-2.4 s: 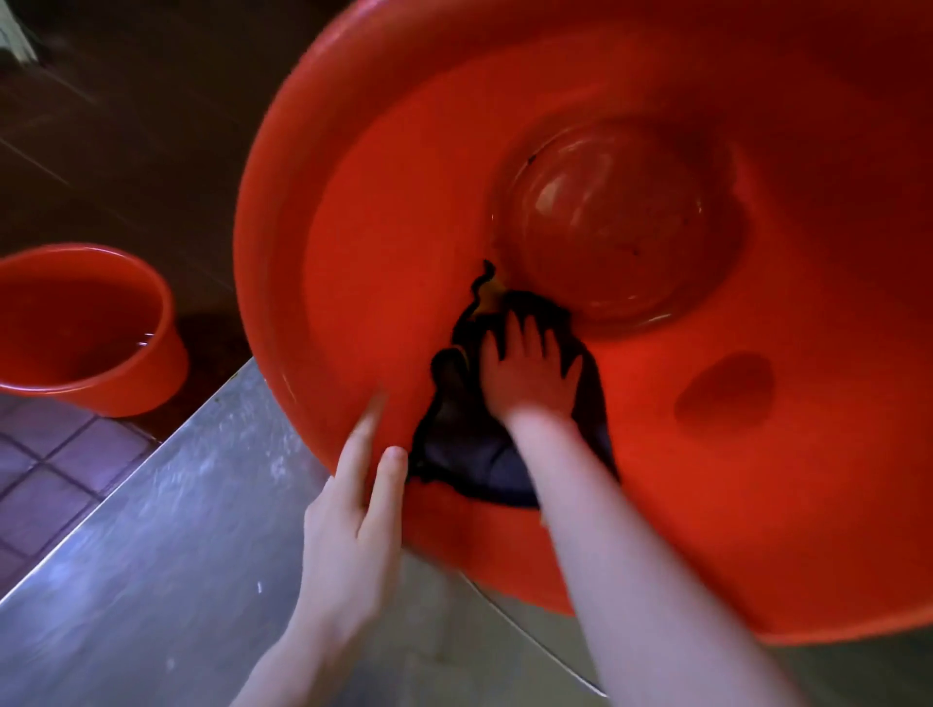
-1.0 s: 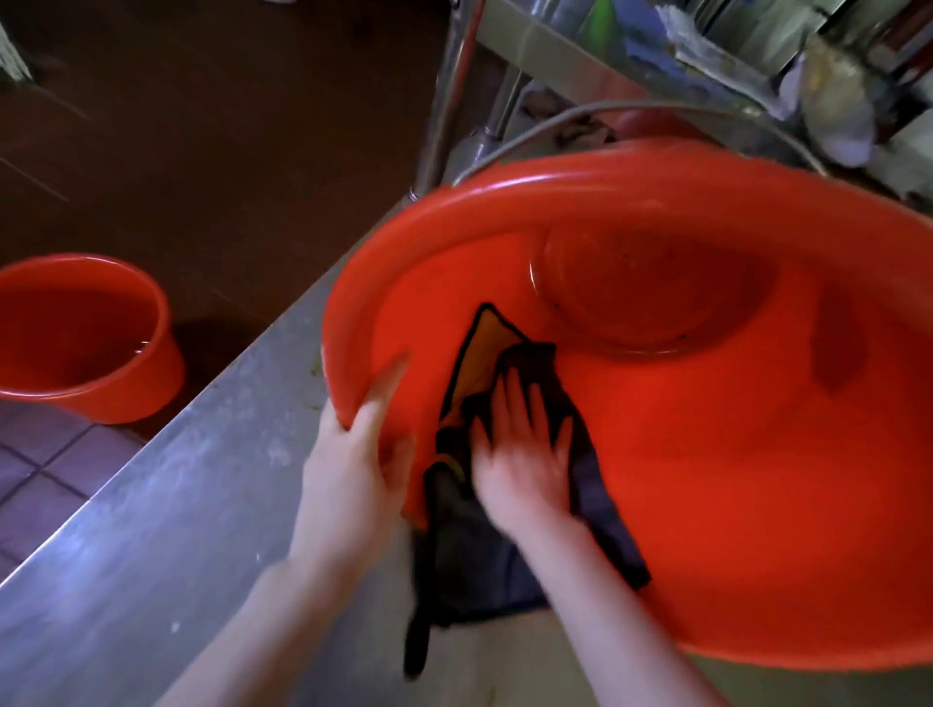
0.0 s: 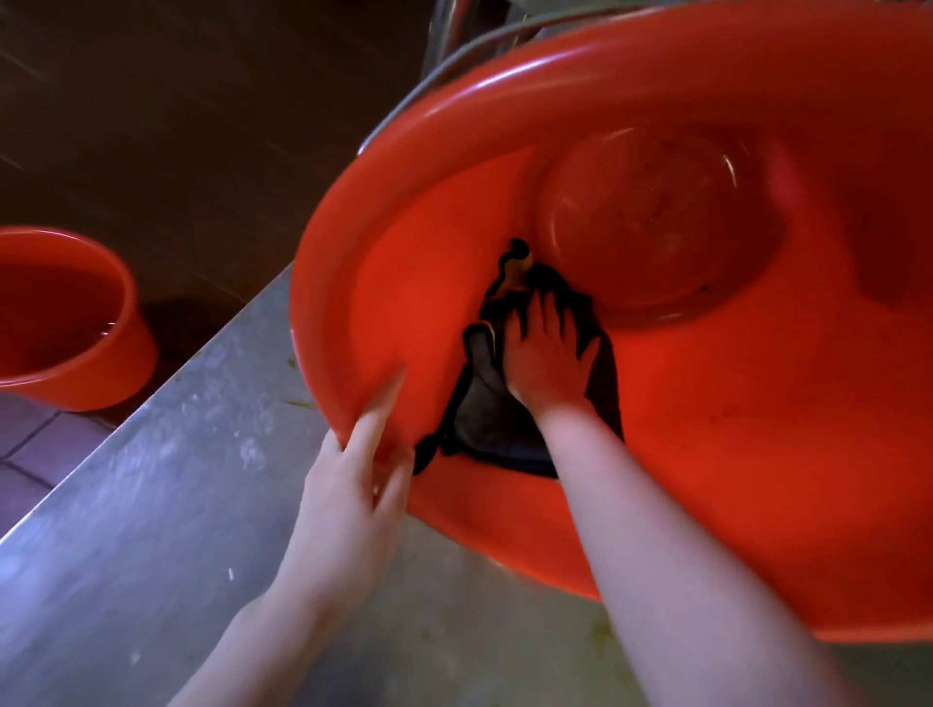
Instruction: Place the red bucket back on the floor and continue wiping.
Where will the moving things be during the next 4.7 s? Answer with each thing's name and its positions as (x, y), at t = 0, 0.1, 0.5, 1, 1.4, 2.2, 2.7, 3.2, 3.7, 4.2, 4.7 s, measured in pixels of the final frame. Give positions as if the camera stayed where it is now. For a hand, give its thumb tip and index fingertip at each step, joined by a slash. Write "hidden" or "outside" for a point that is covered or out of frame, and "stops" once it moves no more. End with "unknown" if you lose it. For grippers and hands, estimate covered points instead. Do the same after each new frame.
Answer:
red bucket with wire handle: (656, 313) (658, 312) (656, 322) (612, 271) (577, 241) (650, 330) (632, 295) (742, 262) (878, 269) (855, 174) (742, 153)
dark gray and yellow cloth: (528, 379) (526, 376) (583, 418) (527, 370) (454, 412) (552, 418) (523, 385) (471, 399) (487, 414) (645, 158) (496, 286)
left hand: (405, 450)/(407, 374) (403, 417)/(396, 321) (368, 434)/(380, 332) (387, 455)/(366, 382) (369, 435)/(347, 369) (368, 440)/(378, 341) (397, 465)/(401, 387) (395, 415)/(407, 266) (474, 105)/outside outside outside
right hand: (513, 321)/(536, 291) (511, 319)/(532, 289) (533, 359)/(550, 319) (499, 312)/(522, 284) (419, 344)/(444, 297) (504, 356)/(525, 318) (491, 322)/(511, 297) (450, 328)/(461, 295) (474, 300)/(476, 231) (600, 157)/(621, 54) (452, 317)/(425, 270)

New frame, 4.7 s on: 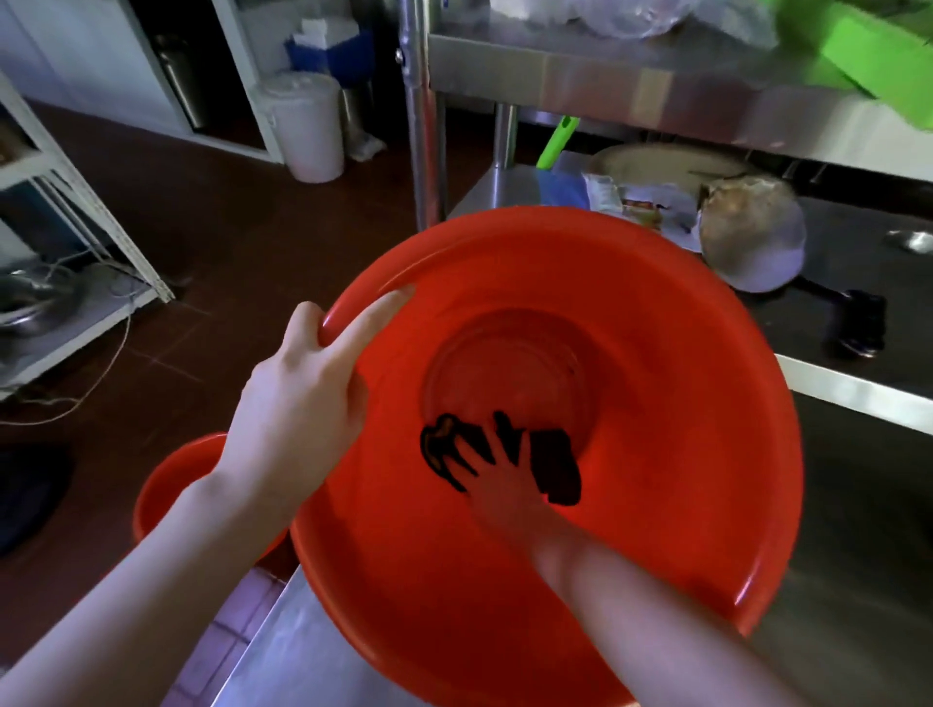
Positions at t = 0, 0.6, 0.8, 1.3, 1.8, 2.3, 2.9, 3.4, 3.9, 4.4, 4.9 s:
red bucket with wire handle: (542, 452) (538, 438) (542, 436) (556, 437) (550, 440) (542, 438) (551, 451) (556, 447) stops
dark gray and yellow cloth: (500, 456) (478, 431) (469, 398) (487, 418) (469, 378) (531, 445) (550, 460) (540, 434) (544, 405) (422, 465) (538, 491)
left hand: (349, 377)/(392, 284) (344, 379)/(388, 290) (346, 381)/(391, 289) (351, 397)/(402, 293) (341, 426)/(385, 322) (345, 419)/(383, 318) (348, 430)/(389, 330) (355, 435)/(397, 330) (354, 435)/(399, 331) (342, 434)/(388, 328) (346, 430)/(390, 328)
right hand: (470, 489)/(447, 455) (435, 445)/(423, 403) (456, 380)/(451, 342) (449, 442)/(420, 419) (457, 408)/(423, 365) (524, 451)/(518, 413) (530, 453)/(527, 434) (529, 453)/(542, 403) (534, 422)/(536, 372) (410, 445)/(412, 433) (526, 476)/(529, 461)

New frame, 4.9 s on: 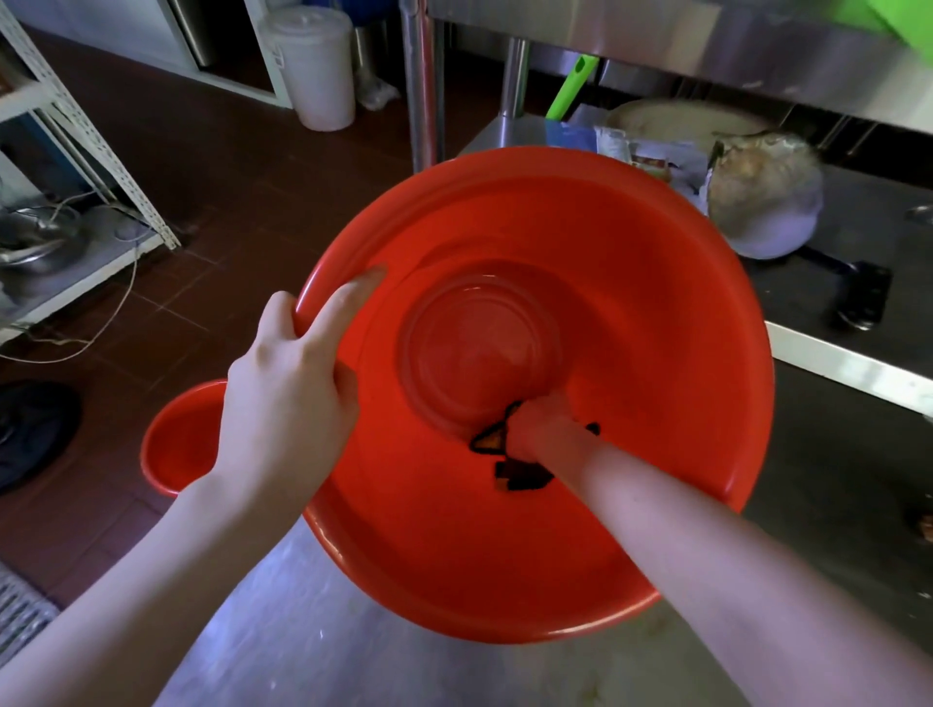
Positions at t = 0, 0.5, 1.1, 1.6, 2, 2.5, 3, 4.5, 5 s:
red bucket with wire handle: (528, 389) (534, 390) (536, 397) (528, 380) (526, 386) (521, 393) (455, 363) (377, 641) (411, 591)
dark gray and yellow cloth: (522, 448) (432, 447) (496, 335) (451, 387) (446, 348) (485, 417) (492, 446) (365, 568) (440, 583)
left hand: (324, 368)/(369, 267) (328, 375)/(373, 273) (330, 378)/(374, 279) (314, 373)/(354, 271) (312, 379)/(351, 284) (312, 381)/(350, 282) (284, 394)/(289, 292) (207, 431)/(262, 442) (287, 367)/(307, 309)
right hand: (511, 432)/(516, 419) (417, 443)/(413, 420) (502, 371)/(490, 304) (442, 440)/(420, 416) (441, 389)/(413, 335) (480, 452)/(471, 413) (529, 445)/(461, 406) (322, 470)/(346, 392) (420, 529)/(439, 462)

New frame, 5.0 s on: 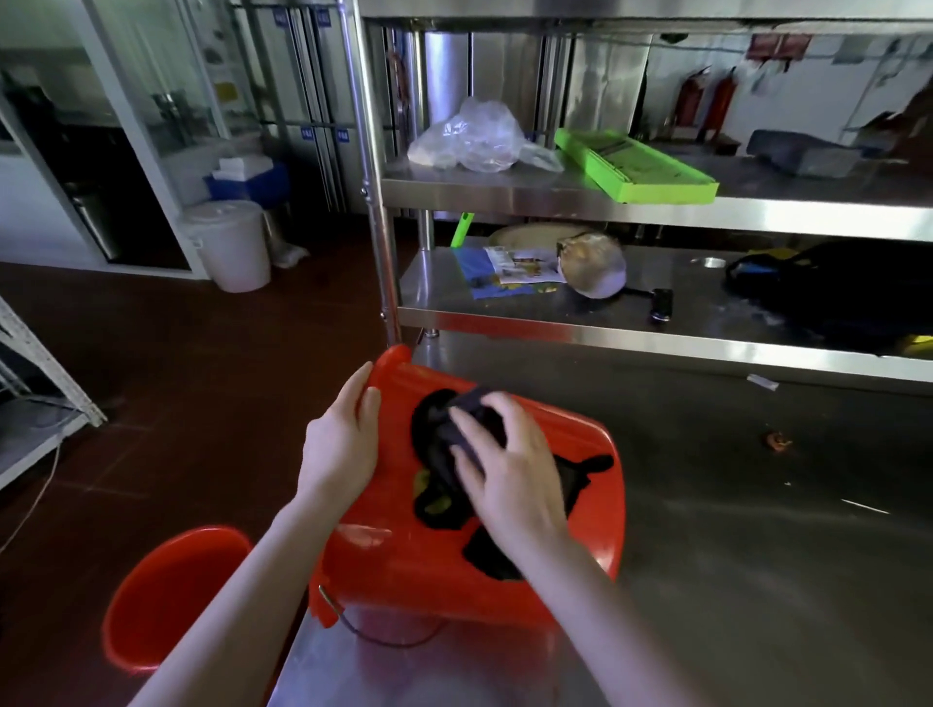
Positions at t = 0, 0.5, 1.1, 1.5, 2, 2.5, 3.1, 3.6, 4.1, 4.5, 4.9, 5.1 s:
red bucket with wire handle: (466, 503) (468, 494) (512, 458) (507, 465) (487, 487) (516, 483) (537, 463) (526, 482) (506, 498) (514, 481) stops
dark gray and yellow cloth: (484, 478) (440, 461) (470, 441) (569, 427) (455, 472) (493, 441) (511, 436) (599, 444) (469, 475) (623, 454) (494, 448) (608, 445)
left hand: (371, 382)/(368, 356) (356, 405)/(352, 372) (401, 453)/(398, 406) (393, 468)/(395, 419) (399, 356)/(393, 343) (411, 407)/(410, 374) (424, 455)/(425, 407) (411, 486)/(413, 433) (428, 352)/(398, 333) (421, 415)/(421, 373) (400, 433)/(405, 391) (402, 441)/(405, 398)
right hand: (465, 448)/(464, 414) (375, 459)/(374, 403) (423, 429)/(423, 393) (531, 382)/(530, 369) (408, 472)/(410, 429) (439, 420)/(437, 394) (461, 422)/(458, 394) (587, 406)/(579, 384) (406, 473)/(399, 434) (613, 420)/(617, 401) (454, 439)/(454, 409) (586, 401)/(586, 389)

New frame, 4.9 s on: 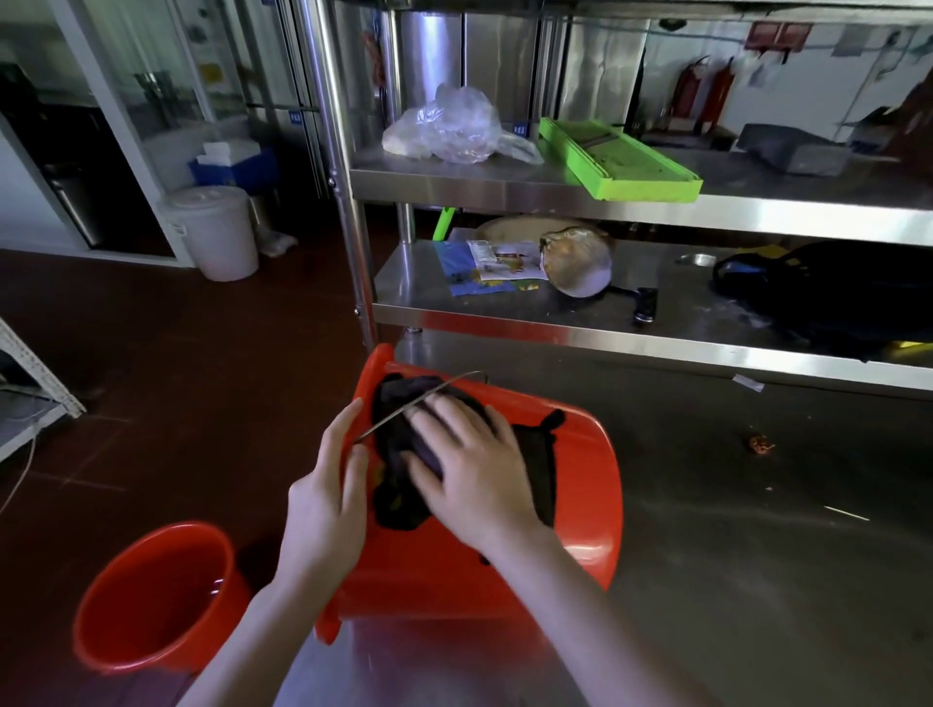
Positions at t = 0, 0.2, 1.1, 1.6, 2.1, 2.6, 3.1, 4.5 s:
red bucket with wire handle: (469, 499) (468, 500) (467, 520) (452, 516) (426, 497) (412, 509) (424, 519) (431, 505)
dark gray and yellow cloth: (459, 459) (582, 454) (499, 469) (424, 456) (400, 450) (485, 436) (386, 480) (415, 451)
left hand: (356, 444)/(362, 400) (357, 454)/(361, 407) (381, 385)/(353, 348) (331, 414)/(333, 376) (304, 444)/(301, 405) (290, 481)/(295, 436) (311, 360)/(260, 332) (310, 472)/(280, 410)
right hand: (417, 449)/(419, 416) (560, 409)/(562, 394) (457, 456)/(458, 420) (367, 442)/(365, 407) (338, 437)/(347, 407) (467, 406)/(464, 384) (316, 476)/(313, 433) (337, 437)/(343, 403)

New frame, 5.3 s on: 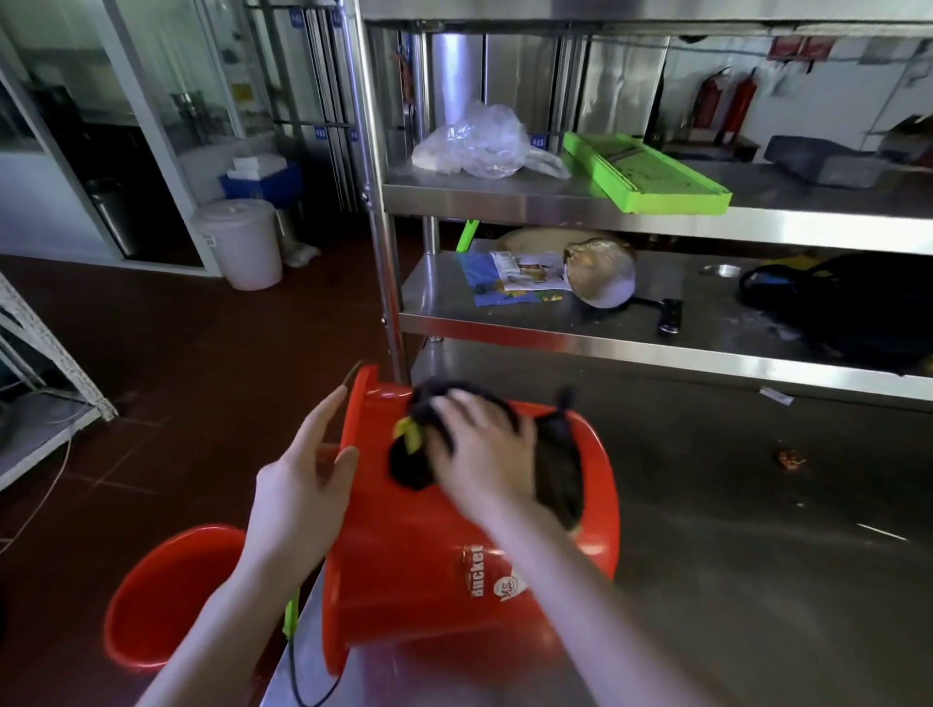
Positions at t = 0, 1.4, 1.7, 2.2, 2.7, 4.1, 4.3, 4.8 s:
red bucket with wire handle: (466, 513) (446, 465) (441, 467) (440, 482) (447, 506) (442, 526) (437, 538) (444, 516)
dark gray and yellow cloth: (488, 455) (550, 430) (419, 430) (418, 429) (495, 461) (432, 489) (542, 465) (470, 458)
left hand: (353, 447)/(346, 382) (359, 425)/(353, 376) (337, 438)/(333, 388) (324, 495)/(318, 446) (348, 402)/(336, 368) (353, 378)/(330, 363) (337, 413)/(329, 384) (321, 423)/(334, 392)
right hand: (429, 432)/(434, 408) (546, 394)/(554, 378) (368, 430)/(372, 393) (350, 422)/(353, 394) (452, 451)/(459, 415) (365, 514)/(353, 453) (503, 425)/(510, 404) (418, 454)/(417, 412)

